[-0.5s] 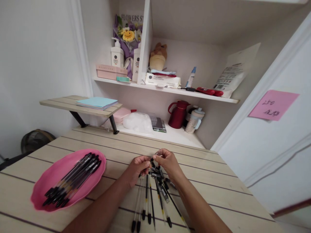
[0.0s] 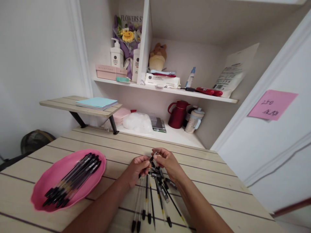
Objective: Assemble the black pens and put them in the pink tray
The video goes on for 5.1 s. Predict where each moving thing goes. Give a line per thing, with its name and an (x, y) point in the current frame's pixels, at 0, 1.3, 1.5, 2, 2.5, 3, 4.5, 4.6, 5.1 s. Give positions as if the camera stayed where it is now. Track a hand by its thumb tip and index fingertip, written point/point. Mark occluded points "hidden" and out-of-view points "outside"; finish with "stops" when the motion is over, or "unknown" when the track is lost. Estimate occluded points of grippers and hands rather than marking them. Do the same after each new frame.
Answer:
black gel pen: (147, 166) (143, 163) (143, 163) (146, 167) (151, 170) (153, 169) (133, 159) (116, 159) (72, 172)
clear and black pen cap: hidden (171, 183) (171, 183) (173, 167) (168, 154) (164, 158) (140, 152) (123, 153) (82, 157)
left hand: (150, 163)/(152, 163) (145, 157)/(148, 158) (145, 157)/(148, 158) (149, 161)/(153, 162) (155, 166)/(157, 170) (156, 169)/(158, 170) (134, 169)/(136, 159) (114, 170)/(118, 163) (68, 169)/(74, 164)
right hand: (154, 157)/(153, 153) (169, 166)/(170, 169) (175, 176)/(175, 178) (173, 173)/(170, 169) (166, 154)/(168, 151) (163, 157)/(164, 154) (174, 152)/(169, 153) stops

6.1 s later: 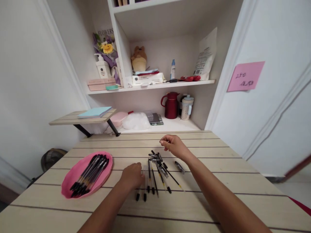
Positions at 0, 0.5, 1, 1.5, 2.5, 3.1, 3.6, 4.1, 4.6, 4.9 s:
clear pen barrel with black end: (140, 186) (133, 178) (138, 168) (147, 166) (148, 167) (148, 166) (148, 166) (147, 165) (147, 160) (147, 159)
black ink refill: (175, 180) (175, 179) (175, 179) (158, 144) (160, 140) (161, 140) (161, 140) (161, 140) (158, 143) (155, 145)
left hand: (141, 175)/(141, 173) (137, 169)/(138, 168) (141, 159)/(141, 158) (149, 164)/(149, 164) (151, 166)/(150, 165) (151, 166)/(149, 164) (151, 167)/(149, 164) (151, 166)/(148, 163) (150, 164)/(147, 161) (150, 162)/(148, 158)
right hand: (161, 142)/(162, 145) (170, 167)/(170, 167) (173, 174)/(174, 174) (158, 147)/(159, 144) (158, 144)/(158, 142) (158, 143)/(159, 142) (157, 143)/(158, 142) (157, 144)/(158, 142) (155, 146)/(156, 144) (155, 146)/(155, 144)

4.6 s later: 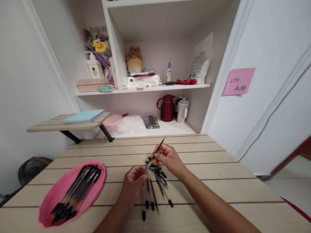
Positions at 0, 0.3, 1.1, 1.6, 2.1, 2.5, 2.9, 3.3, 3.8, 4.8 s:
clear pen barrel with black end: (145, 173) (145, 171) (142, 174) (142, 175) (144, 174) (146, 174) (144, 175) (143, 177) (140, 175) (135, 172)
black ink refill: (157, 151) (154, 153) (142, 163) (141, 163) (147, 164) (149, 166) hidden hidden hidden hidden
black pen grip: hidden hidden hidden hidden (160, 157) (154, 156) (149, 161) (145, 168) (142, 161) (137, 159)
left hand: (148, 176)/(145, 172) (149, 173)/(146, 168) (144, 170)/(144, 166) (145, 172)/(143, 167) (146, 174)/(145, 170) (149, 175)/(148, 172) (148, 176)/(147, 173) (145, 175)/(143, 173) (142, 170)/(144, 164) (137, 168)/(139, 161)
right hand: (154, 155)/(155, 153) (154, 155)/(153, 153) (164, 171)/(161, 165) (165, 172)/(161, 165) (160, 158)/(158, 156) (155, 154)/(154, 151) (150, 159)/(149, 156) (143, 167)/(151, 171) (174, 163)/(176, 162) (158, 171)/(156, 171)

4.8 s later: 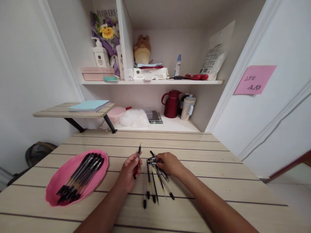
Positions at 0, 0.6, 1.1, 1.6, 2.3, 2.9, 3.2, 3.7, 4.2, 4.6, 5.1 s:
clear pen barrel with black end: (137, 163) (138, 163) (141, 165) (145, 166) stops
black pen grip: (139, 151) (141, 151) (146, 154) (150, 158) stops
small silver pen tip: hidden hidden (162, 151) (157, 150) (155, 155) stops
left hand: (140, 159)/(141, 154) (141, 159)/(142, 154) (144, 162)/(146, 157) (149, 167)/(151, 160) (150, 168)/(152, 162) (150, 167)/(152, 161) stops
right hand: (159, 165)/(158, 164) (169, 156)/(168, 157) (164, 153)/(162, 152) (160, 152)/(156, 150) (155, 157)/(153, 155) (154, 157)/(155, 157) (155, 155)/(155, 155) (155, 155)/(153, 153) (153, 155)/(155, 156) stops

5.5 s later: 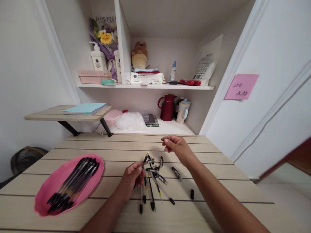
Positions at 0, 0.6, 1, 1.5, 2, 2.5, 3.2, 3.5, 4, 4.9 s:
clear pen barrel with black end: (140, 171) (142, 171) (142, 171) (143, 172) (142, 170) (143, 169) (142, 168) (113, 153) (68, 173) hidden
black pen grip: (192, 194) (193, 194) (171, 187) stops
clear and black pen cap: (177, 173) (177, 173) (177, 173) (175, 168) (159, 149) (150, 158) (149, 158) (120, 144) (76, 163) hidden
left hand: (143, 168)/(145, 165) (145, 169)/(147, 165) (144, 169)/(147, 165) (146, 170)/(148, 167) (145, 170)/(148, 167) (146, 170)/(148, 169) (147, 169)/(149, 166) (115, 155)/(115, 151) (69, 171)/(70, 174) (141, 185)/(142, 175)
right hand: (164, 140)/(162, 141) (199, 199)/(192, 197) (175, 188)/(175, 192) (177, 172)/(175, 167) (161, 144)/(162, 145) (150, 155)/(150, 155) (149, 157)/(148, 155) (155, 151)/(153, 154) (157, 150)/(156, 154) (157, 163)/(157, 166)

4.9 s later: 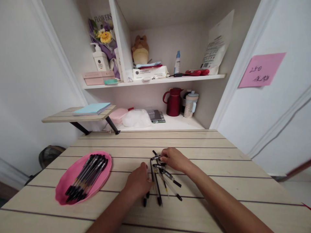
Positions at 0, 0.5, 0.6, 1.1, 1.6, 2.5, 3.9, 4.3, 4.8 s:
clear pen barrel with black end: (146, 192) (138, 183) (136, 184) (133, 179) (132, 179) (141, 166) (139, 167) (135, 168) (138, 166)
clear pen barrel with black end: (149, 185) (141, 173) (140, 176) (138, 177) (137, 179) (134, 185) stops
black ink refill: (152, 173) (152, 173) (152, 173) (148, 175) (147, 171) (154, 140) (140, 157) (135, 153) (138, 154)
black pen grip: (155, 153) (155, 153) (155, 153) (155, 153) (155, 153) (155, 153) (155, 153) (154, 145) (152, 142)
left hand: (148, 180)/(148, 171) (141, 177)/(140, 170) (140, 176)/(139, 172) (139, 169)/(139, 171) (139, 170)/(140, 172) (145, 166)/(148, 164) (144, 163)/(146, 159) (139, 159)/(142, 156) (141, 161)/(145, 157)
right hand: (163, 159)/(163, 162) (162, 164)/(162, 165) (160, 166)/(161, 166) (148, 167)/(151, 168) (151, 163)/(152, 165) (160, 139)/(161, 138) (156, 141)/(155, 143) (154, 152)/(153, 148) (153, 140)/(152, 138)

